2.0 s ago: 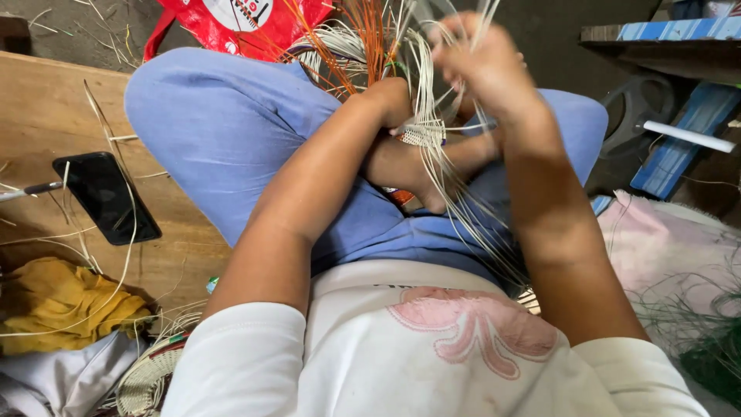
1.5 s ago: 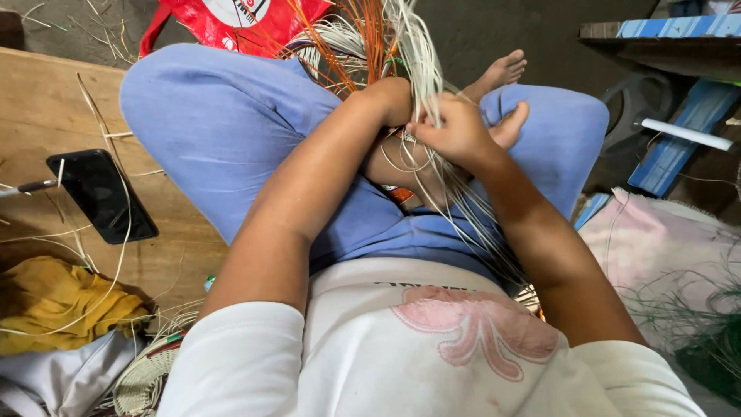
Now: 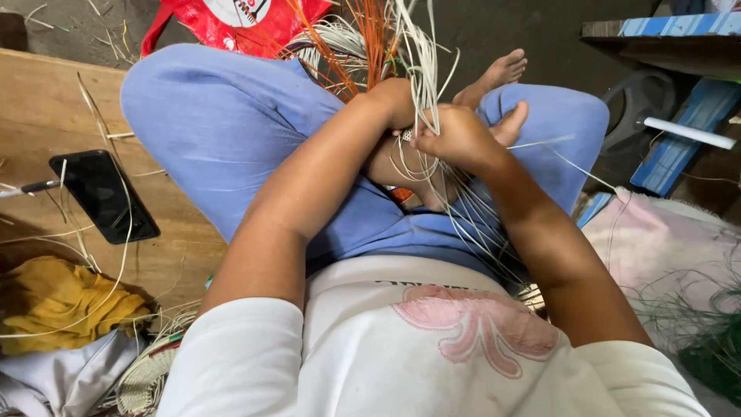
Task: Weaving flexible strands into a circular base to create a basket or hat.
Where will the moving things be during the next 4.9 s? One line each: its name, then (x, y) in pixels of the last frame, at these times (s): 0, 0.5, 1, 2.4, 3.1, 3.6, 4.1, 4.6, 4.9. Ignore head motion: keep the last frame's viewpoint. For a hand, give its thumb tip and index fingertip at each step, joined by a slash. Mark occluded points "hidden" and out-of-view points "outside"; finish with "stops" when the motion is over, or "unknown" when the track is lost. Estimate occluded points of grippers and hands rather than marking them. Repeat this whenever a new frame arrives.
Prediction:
right hand: (416, 138)/(420, 137) (428, 130)/(439, 130) (444, 56)/(455, 55) (442, 35)/(456, 25) (419, 120)/(433, 111) (494, 107)/(473, 83) (421, 103)/(440, 100) (416, 142)/(425, 138) (428, 112)/(436, 96)

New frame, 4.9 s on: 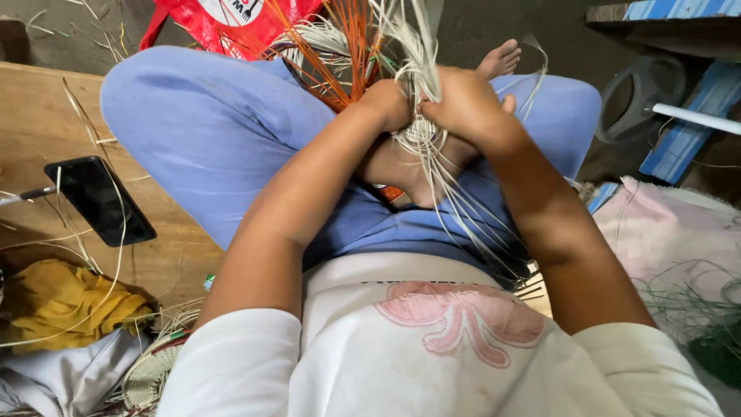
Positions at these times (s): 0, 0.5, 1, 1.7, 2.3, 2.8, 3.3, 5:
left hand: (413, 110)/(409, 107) (407, 110)/(408, 109) (408, 113)/(408, 108) (415, 110)/(415, 109) (423, 38)/(420, 24) unknown
right hand: (418, 106)/(427, 89) (482, 135)/(439, 95) (425, 101)/(435, 95) (434, 74)/(404, 70) (507, 113)/(468, 123) (581, 119)/(552, 121) (325, 204)/(326, 206) outside

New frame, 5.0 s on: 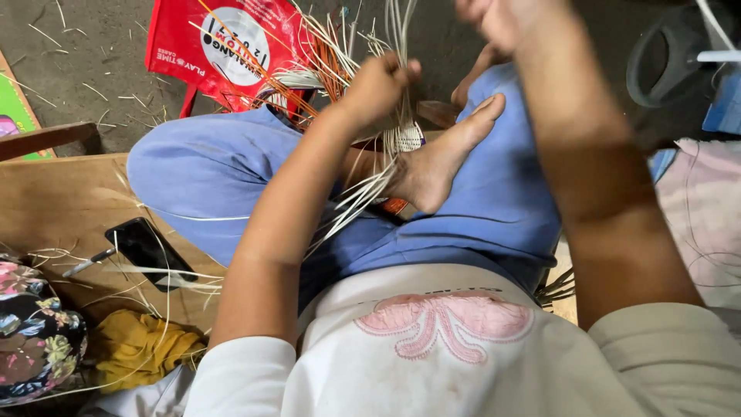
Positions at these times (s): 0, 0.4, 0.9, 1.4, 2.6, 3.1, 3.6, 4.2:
left hand: (417, 65)/(407, 81) (391, 77)/(376, 42) (365, 138)/(357, 128) (382, 126)/(355, 107) (401, 132)/(391, 126) (403, 132)/(392, 125) (400, 129)/(389, 124) (401, 131)/(394, 117)
right hand: outside/(445, 7) (398, 120)/(413, 118) (397, 130)/(407, 117) (393, 121)/(403, 117) (470, 82)/(471, 64) (395, 101)/(405, 90) (403, 122)/(419, 119) (399, 86)/(400, 83)

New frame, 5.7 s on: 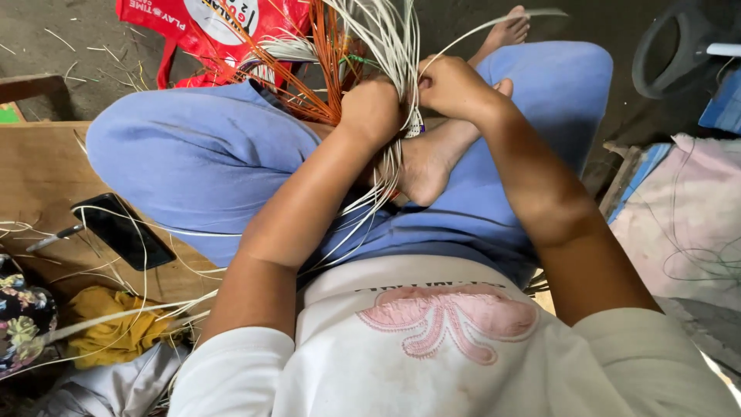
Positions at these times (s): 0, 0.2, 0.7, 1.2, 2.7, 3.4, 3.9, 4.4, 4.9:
right hand: (421, 91)/(416, 94) (407, 97)/(407, 90) (417, 93)/(419, 94) (408, 104)/(408, 100) (417, 107)/(415, 100) (423, 108)/(411, 108) (420, 101)/(410, 101) (414, 116)/(412, 116) (418, 91)/(418, 89)

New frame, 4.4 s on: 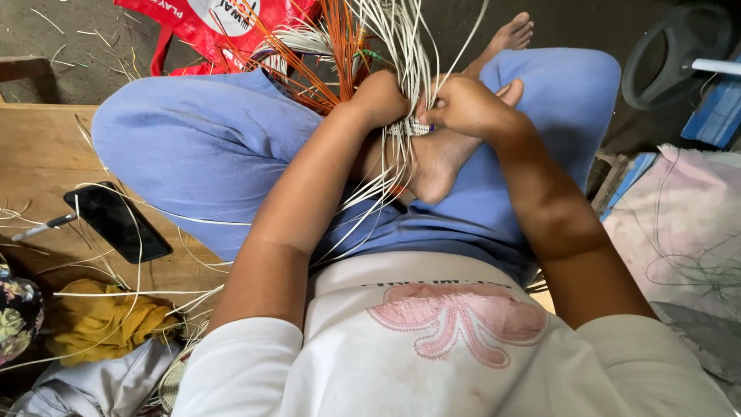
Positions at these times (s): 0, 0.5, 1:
right hand: (425, 113)/(423, 112) (431, 88)/(431, 86) (426, 74)/(423, 79)

